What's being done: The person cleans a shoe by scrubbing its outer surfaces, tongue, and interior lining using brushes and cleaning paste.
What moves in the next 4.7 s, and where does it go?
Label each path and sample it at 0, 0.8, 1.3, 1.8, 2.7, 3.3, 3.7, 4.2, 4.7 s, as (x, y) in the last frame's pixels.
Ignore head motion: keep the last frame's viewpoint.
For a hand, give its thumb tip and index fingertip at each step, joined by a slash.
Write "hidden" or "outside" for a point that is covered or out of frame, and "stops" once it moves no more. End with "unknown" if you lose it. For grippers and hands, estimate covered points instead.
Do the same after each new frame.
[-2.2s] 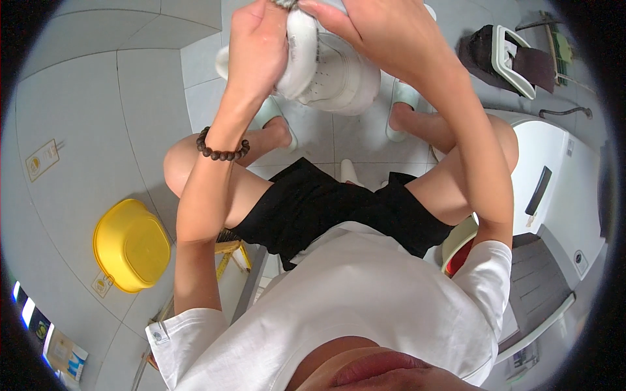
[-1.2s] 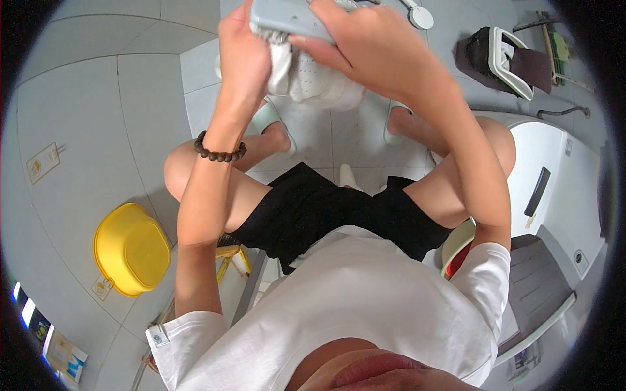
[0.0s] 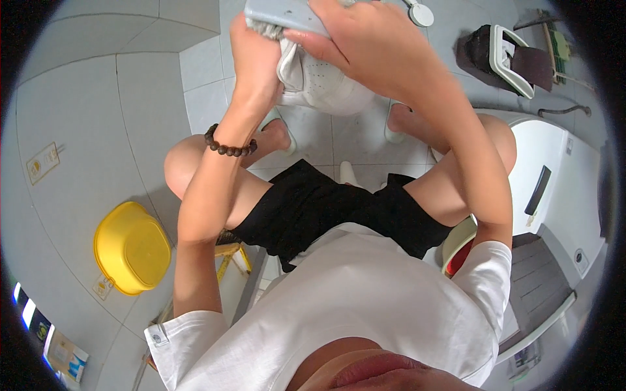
white sneaker: (318, 83) (326, 55) (343, 60) (384, 35) (382, 16) (349, 16) (254, 45) (247, 48) (234, 58)
pale blue scrub brush: (289, 16) (368, 7) (384, 14) (447, 58) (402, 72) (433, 45) (341, 3) (334, 9) (328, 15)
left hand: (267, 15)/(275, 8) outside/(305, 8) outside/(322, 9) (312, 33)/(311, 31) (342, 9)/outside outside (312, 5)/(320, 4) (324, 13)/(331, 33) (299, 5)/(310, 27)
right hand: (299, 32)/(333, 16) (327, 13)/outside (333, 31)/outside outside outside outside outside outside (323, 6)/outside

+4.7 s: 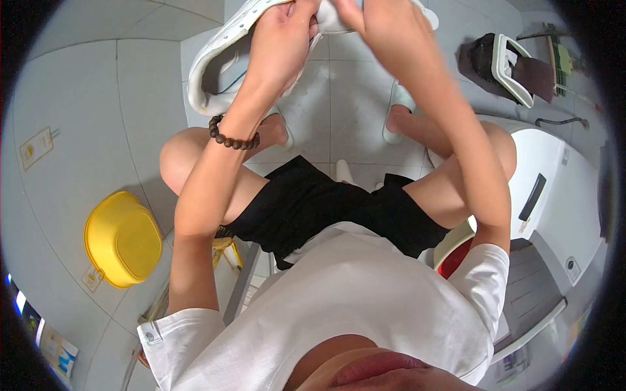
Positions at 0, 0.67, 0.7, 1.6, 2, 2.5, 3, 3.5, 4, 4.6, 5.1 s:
white sneaker: (240, 47) (217, 54) (221, 53) (234, 46) (226, 50) (299, 43) (306, 41) (302, 48) (301, 59) (322, 42) (320, 41)
pale blue scrub brush: (340, 10) (329, 7) (344, 3) (329, 8) (323, 10) (318, 13) (319, 10) (313, 10) (317, 20) hidden hidden
left hand: outside/(321, 20) outside outside outside/(301, 2) outside outside outside outside outside outside outside
right hand: (336, 0)/outside (330, 10)/(366, 2) (332, 5)/outside (344, 7)/outside (327, 32)/(360, 18) (330, 30)/(359, 21) (326, 36)/(354, 24) (321, 36)/(355, 19) (319, 48)/(354, 42) (331, 6)/outside outside

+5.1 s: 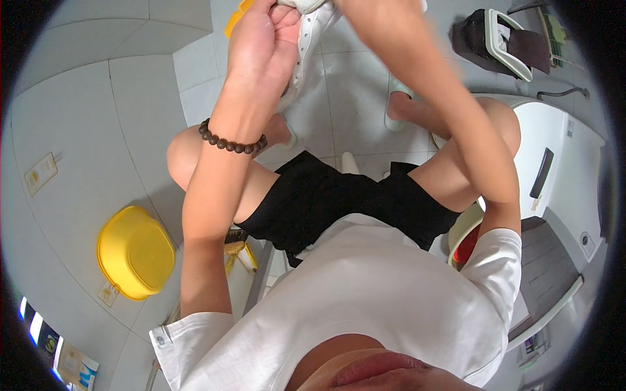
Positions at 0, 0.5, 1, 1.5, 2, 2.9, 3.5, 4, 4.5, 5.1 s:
white sneaker: (309, 35) (305, 38) (310, 27) (277, 8) (282, 13) (311, 61) (313, 59) (318, 68) (308, 65) (316, 63)
pale blue scrub brush: hidden hidden hidden hidden hidden (317, 20) (331, 16) (302, 24) (322, 15) (311, 16)
left hand: outside outside outside (305, 15)/(289, 20) (328, 39)/(314, 40) (327, 52)/(316, 48) (325, 52)/(319, 36) (341, 32)/(322, 32) (317, 39)/(305, 31) (332, 35)/(308, 43)
right hand: outside outside outside outside outside (348, 36)/(312, 8) (363, 29)/(328, 6) (345, 38)/(314, 12) (355, 29)/(317, 0) (348, 32)/(319, 5)

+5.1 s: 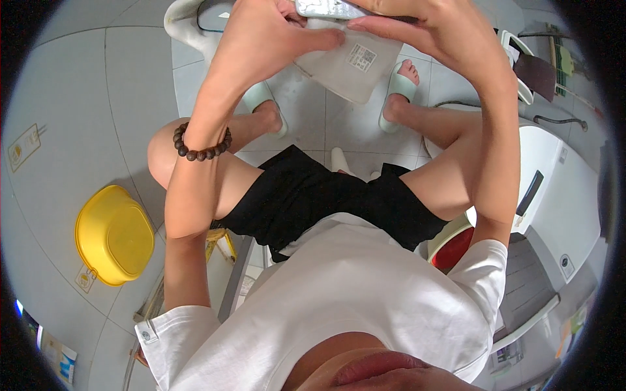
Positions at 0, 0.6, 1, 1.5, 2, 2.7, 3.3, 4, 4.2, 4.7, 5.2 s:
white sneaker: (328, 57) (320, 54) (329, 38) (325, 18) (332, 7) (342, 19) (337, 32) (353, 34) (349, 32) (347, 32) (337, 27)
pale blue scrub brush: (333, 8) (364, 10) (399, 29) (437, 57) (435, 54) (436, 64) (432, 68) (432, 66) (429, 64) (428, 65) (423, 63)
left hand: (349, 31)/(324, 35) (318, 51)/(306, 44) (331, 25)/(306, 37) (306, 8)/(283, 8) outside outside outside outside outside outside outside
right hand: (369, 30)/outside (385, 32)/outside outside outside outside outside outside outside outside outside outside

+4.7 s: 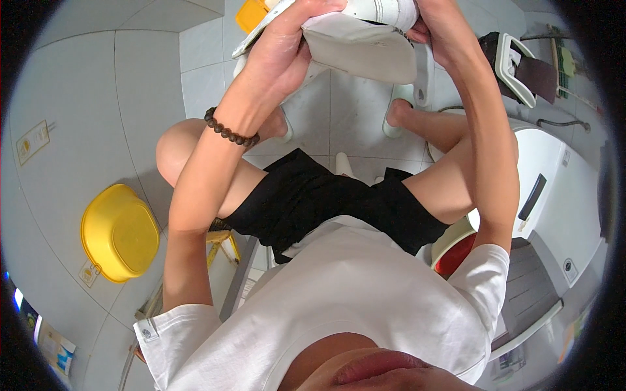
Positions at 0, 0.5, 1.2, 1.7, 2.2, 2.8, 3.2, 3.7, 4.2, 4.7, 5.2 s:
white sneaker: (347, 37) (338, 32) (274, 24) (273, 28) (357, 79) (336, 59) (336, 93) (346, 107) (322, 87) (316, 97) (317, 103)
pale blue scrub brush: (424, 66) (419, 65) outside (331, 9) (400, 57) outside (361, 11) (358, 17) (473, 24) (385, 34) (362, 30)
left hand: (338, 0)/outside outside (352, 35)/(337, 36) (362, 60)/(359, 38) (370, 54)/(356, 47) outside (313, 52)/(303, 58) (327, 74)/(326, 64) (312, 31)/(316, 28) (304, 38)/(307, 29) (301, 48)/(303, 42)
right hand: outside outside outside (306, 46)/(333, 3) outside/(357, 1) (353, 10)/outside (343, 43)/(316, 8) (345, 49)/(320, 17) outside (417, 41)/(399, 17) (398, 33)/(380, 9)

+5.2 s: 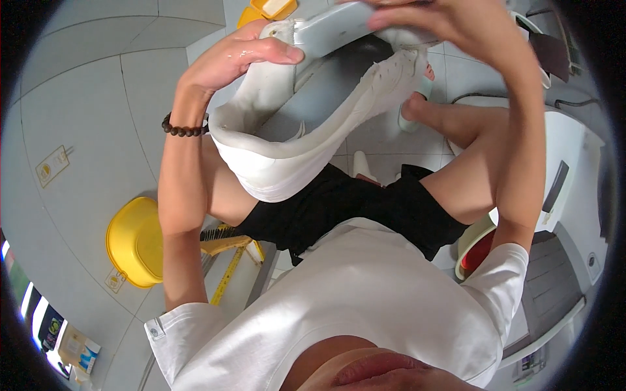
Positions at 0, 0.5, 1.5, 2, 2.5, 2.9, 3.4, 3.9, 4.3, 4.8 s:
white sneaker: (313, 108) (326, 108) (343, 98) (344, 100) (346, 100) (350, 100) (353, 104) (353, 102) (346, 103) (351, 100)
pale blue scrub brush: (337, 27) (314, 29) (330, 16) (318, 24) (357, 15) (334, 18) (303, 31) (344, 21) (354, 16) (320, 25)
left hand: (286, 55)/(293, 47) (296, 54)/(313, 41) (297, 59)/(305, 38) (300, 57)/(306, 37) (302, 64)/(315, 50) (303, 65)/(321, 39) (297, 55)/(308, 28) (302, 69)/(323, 47) (304, 71)/(309, 70) (306, 46)/(308, 43)
right hand: (376, 23)/(353, 1) (346, 23)/outside (362, 4)/outside (359, 13)/outside (373, 5)/outside (360, 4)/outside (348, 15)/outside (377, 11)/outside (388, 3)/outside (358, 9)/outside

